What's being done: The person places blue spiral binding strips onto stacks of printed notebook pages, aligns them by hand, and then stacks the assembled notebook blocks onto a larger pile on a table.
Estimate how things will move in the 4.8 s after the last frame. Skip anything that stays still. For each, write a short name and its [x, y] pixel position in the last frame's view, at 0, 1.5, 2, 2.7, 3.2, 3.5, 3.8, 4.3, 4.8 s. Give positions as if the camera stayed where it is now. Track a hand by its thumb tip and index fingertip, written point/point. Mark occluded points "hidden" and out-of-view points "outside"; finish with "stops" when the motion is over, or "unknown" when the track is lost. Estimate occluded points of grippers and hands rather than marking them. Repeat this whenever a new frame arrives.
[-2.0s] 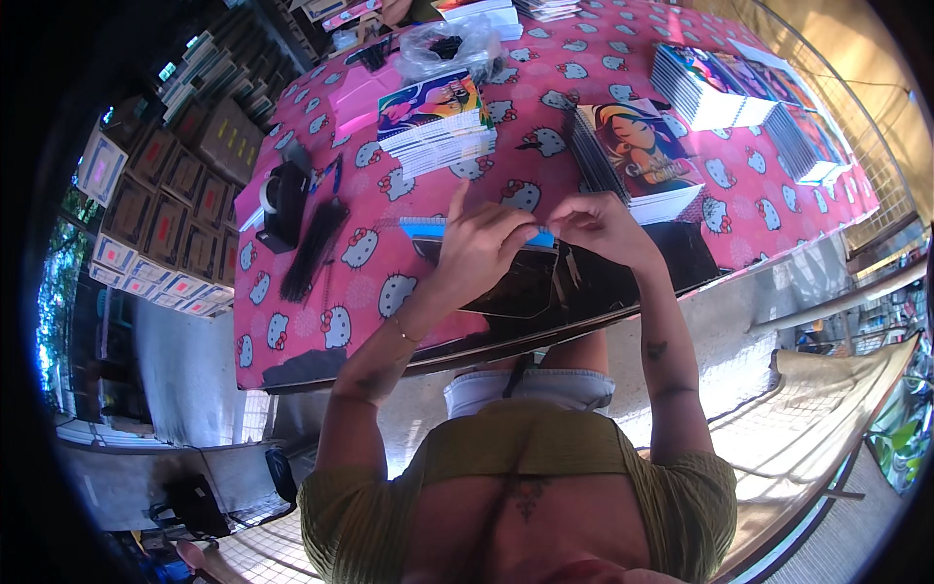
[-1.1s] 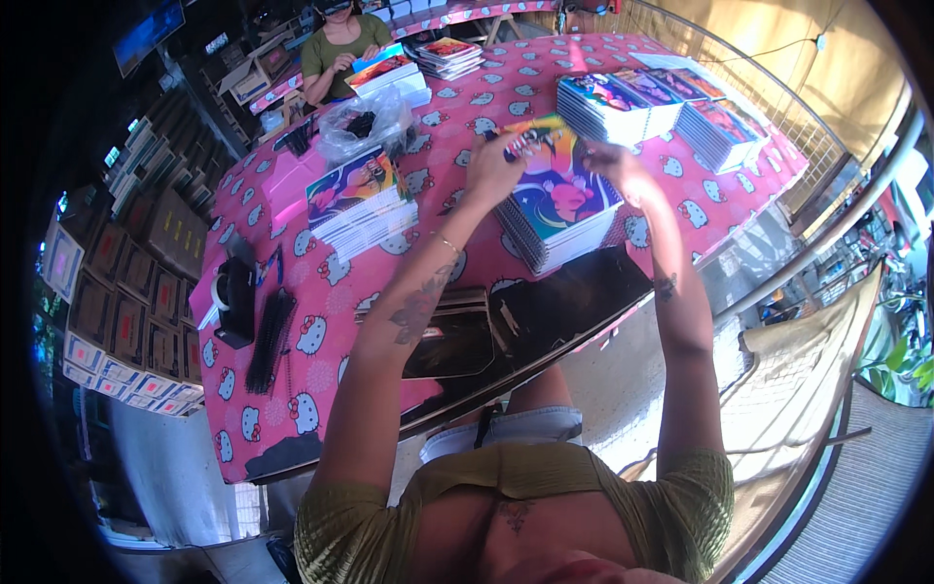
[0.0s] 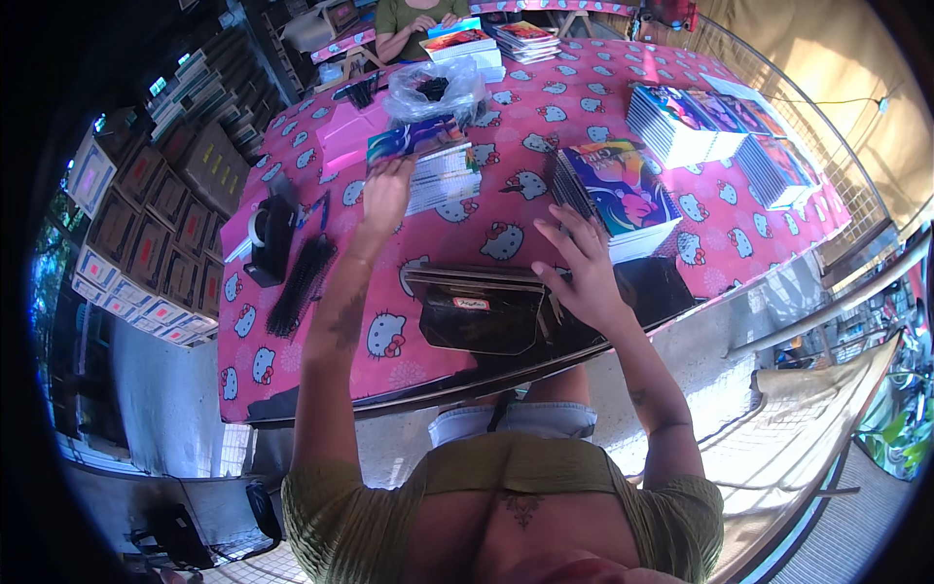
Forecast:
colorful notebook with blue back cover: [416, 143] [498, 271] [506, 270] [489, 272] [500, 270] stops
thin black spiral coil: hidden hidden hidden [372, 290] [374, 277] [380, 270] [392, 251] [391, 261] [400, 268]
left hand: [402, 175]/[410, 158] [312, 285]/[307, 279] [325, 265]/[319, 245] [410, 284]/[407, 270] [422, 273]/[419, 260] [426, 271]/[425, 260] [435, 262]/[425, 245] [433, 269]/[425, 263] [465, 280]/[420, 233]
right hand: [541, 268]/[544, 222] [534, 270]/[552, 228] [439, 279]/[432, 260] [446, 269]/[441, 260] [441, 278]/[442, 265] [454, 275]/[456, 260] [464, 275]/[461, 263] stops

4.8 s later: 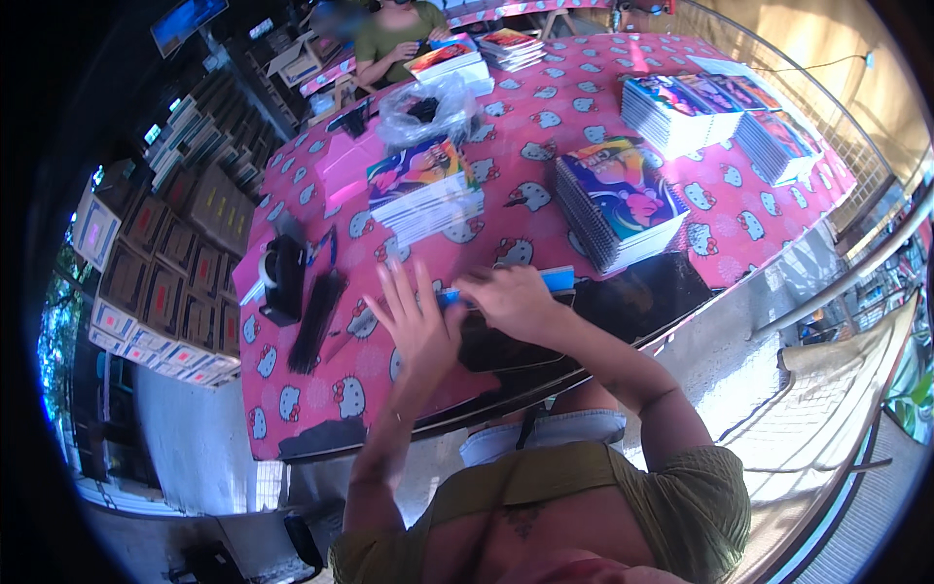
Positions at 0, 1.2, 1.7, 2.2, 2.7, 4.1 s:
colorful notebook with blue back cover: [504, 288] [490, 296] [491, 301] [481, 302] [467, 306] [620, 187]
thin black spiral coil: [406, 302] [442, 295] [458, 292] [461, 296] [458, 297] hidden
left hand: [471, 304]/[420, 264] [515, 347]/[495, 298] [527, 356]/[504, 304] [545, 349]/[521, 291] [538, 339]/[513, 285] [579, 207]/[605, 198]
right hand: [476, 301]/[465, 283] [536, 299]/[522, 248] [527, 299]/[524, 284] [525, 307]/[516, 294] [516, 304]/[509, 290] [668, 219]/[673, 195]

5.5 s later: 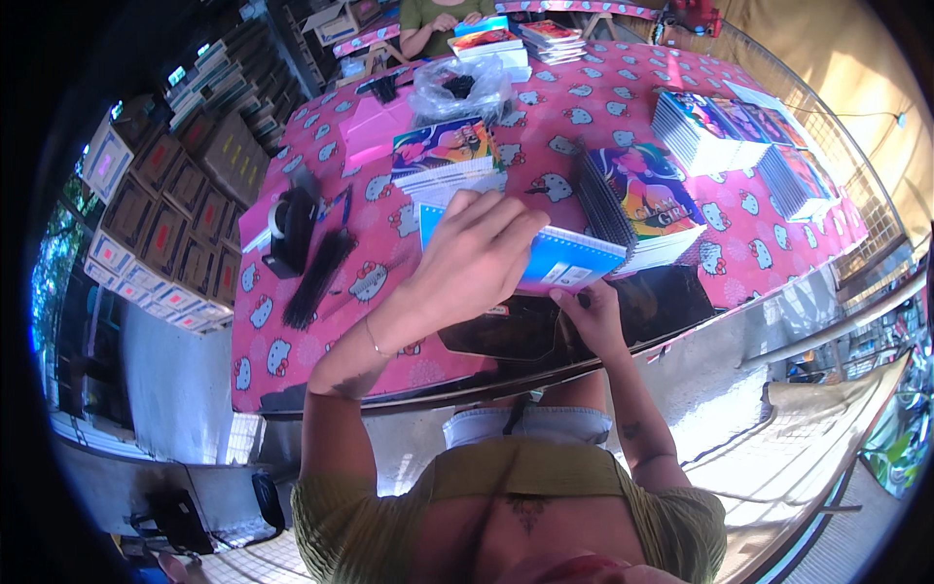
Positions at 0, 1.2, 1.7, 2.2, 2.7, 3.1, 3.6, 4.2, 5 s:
colorful notebook with blue back cover: [522, 254] [523, 275] [524, 273] [525, 274] [504, 277] [508, 271] [519, 279] [518, 281] [516, 297]
thin black spiral coil: hidden [404, 297] [407, 285] [418, 277] [427, 279] [438, 268] [456, 271] [483, 269] [489, 281]
left hand: [521, 242]/[540, 221] [443, 288]/[441, 275] [451, 286]/[447, 272] [476, 273]/[455, 237] [493, 302]/[453, 251] [502, 275]/[464, 222] [513, 258]/[473, 201] [538, 347]/[527, 293] [559, 361]/[544, 302]
right hand: [553, 295]/[557, 272] [464, 278]/[467, 269] [465, 279]/[468, 270] [496, 272]/[489, 262] [522, 275]/[513, 260] [518, 276]/[516, 261] [518, 280]/[516, 260] [554, 286]/[556, 276] [555, 302]/[557, 293]

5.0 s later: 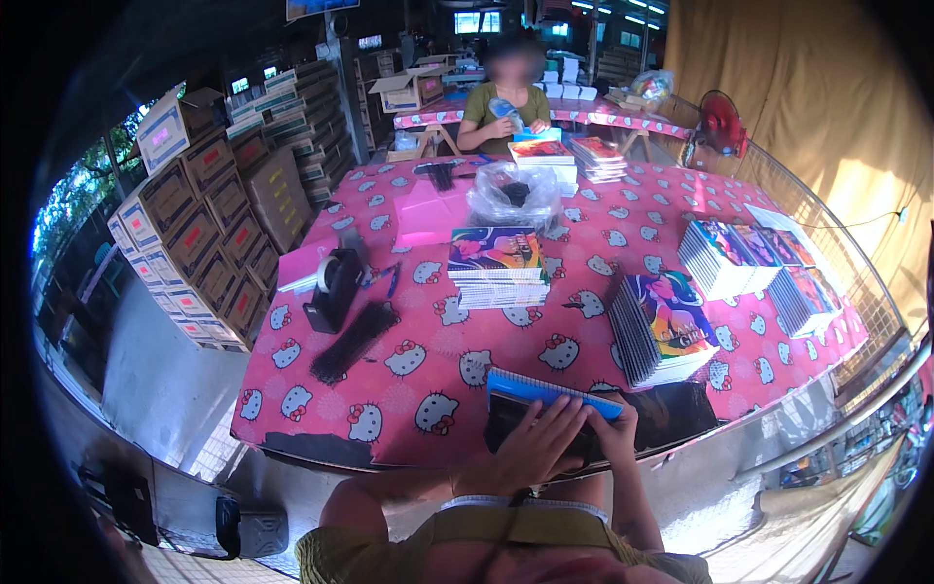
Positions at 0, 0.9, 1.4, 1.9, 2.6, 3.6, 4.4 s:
colorful notebook with blue back cover: [553, 397] [532, 391] [533, 392] [603, 365] [678, 307] [673, 313] [673, 313]
colorful notebook with blue back cover: [495, 248] [495, 248] [495, 248] [495, 248] [495, 248] [515, 248] [553, 397]
left hand: [582, 457]/[577, 405] [593, 430]/[592, 374] [580, 401]/[578, 392] [575, 350]/[576, 336] [669, 279]/[663, 247] [491, 261]/[503, 249] [536, 394]/[547, 371]
right hand: [584, 406]/[586, 398] [571, 412]/[570, 401] [597, 404]/[593, 396] [638, 396]/[657, 369] [707, 320]/[711, 298] [633, 358]/[661, 318] [575, 421]/[599, 384]

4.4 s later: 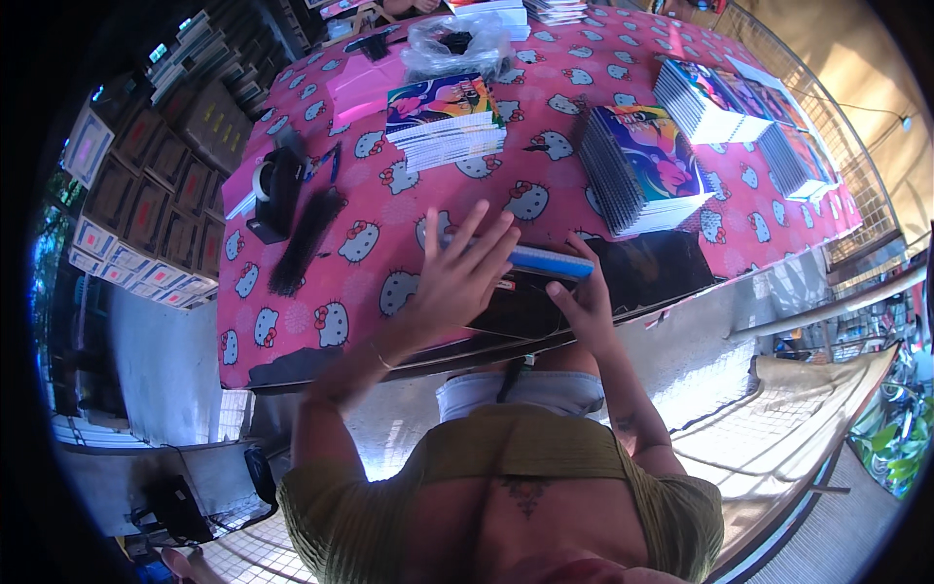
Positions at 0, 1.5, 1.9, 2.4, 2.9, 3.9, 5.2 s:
colorful notebook with blue back cover: [518, 257] [526, 238] [523, 239] [523, 241] [523, 241] [524, 243] [494, 240]
thin black spiral coil: hidden [376, 242] [391, 274] [399, 247] [411, 239] [460, 228] [478, 225]
left hand: [496, 256]/[504, 227] [407, 233]/[403, 215] [435, 250]/[429, 233] [450, 243]/[447, 224] [472, 231]/[456, 193] [521, 293]/[504, 236] [546, 295]/[535, 231]
right hand: [549, 282]/[572, 236] [468, 237]/[467, 223] [465, 234]/[468, 229] [473, 238]/[470, 229] [499, 238]/[488, 224] [530, 243]/[518, 216] [543, 256]/[537, 245]

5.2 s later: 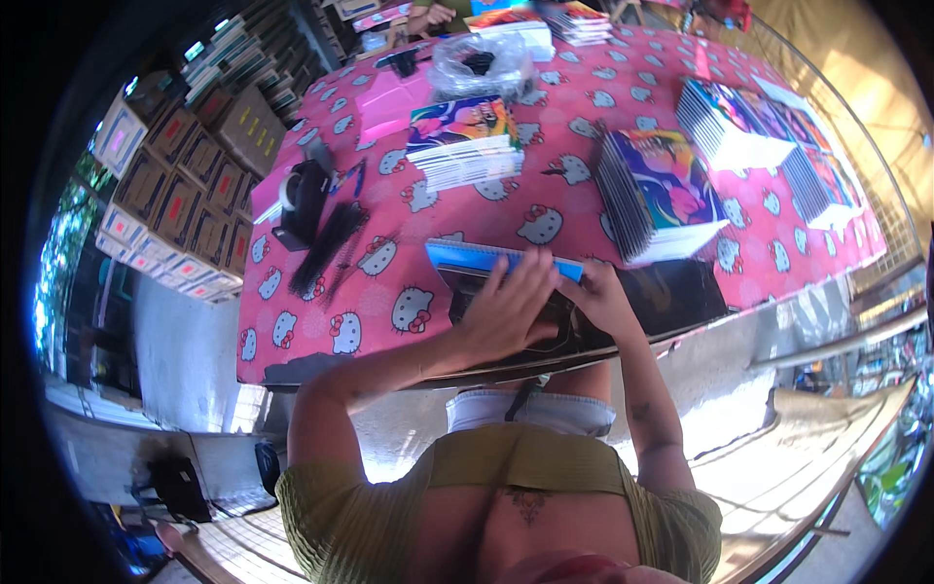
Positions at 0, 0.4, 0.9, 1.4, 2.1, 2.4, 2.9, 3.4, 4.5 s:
colorful notebook with blue back cover: [504, 263] [497, 262] [495, 264] [503, 263] [672, 175] stops
colorful notebook with blue back cover: [460, 124] [460, 124] [460, 124] [460, 124] [460, 124] [460, 124] [470, 128] [554, 242] [531, 264]
left hand: [552, 320]/[544, 256] [563, 292]/[549, 226] [557, 266]/[552, 255] [533, 268]/[540, 254] [630, 196]/[658, 197] [555, 156]/[569, 138] [455, 141]/[465, 122] [534, 227]/[555, 208] [358, 213]/[350, 204]
right hand: [553, 280]/[548, 269] [548, 281]/[544, 267] [578, 265]/[572, 255] [569, 260]/[573, 255] [715, 224]/[723, 205] [753, 248]/[765, 230] [644, 252]/[664, 221] [582, 284]/[587, 262] [517, 275]/[520, 233]

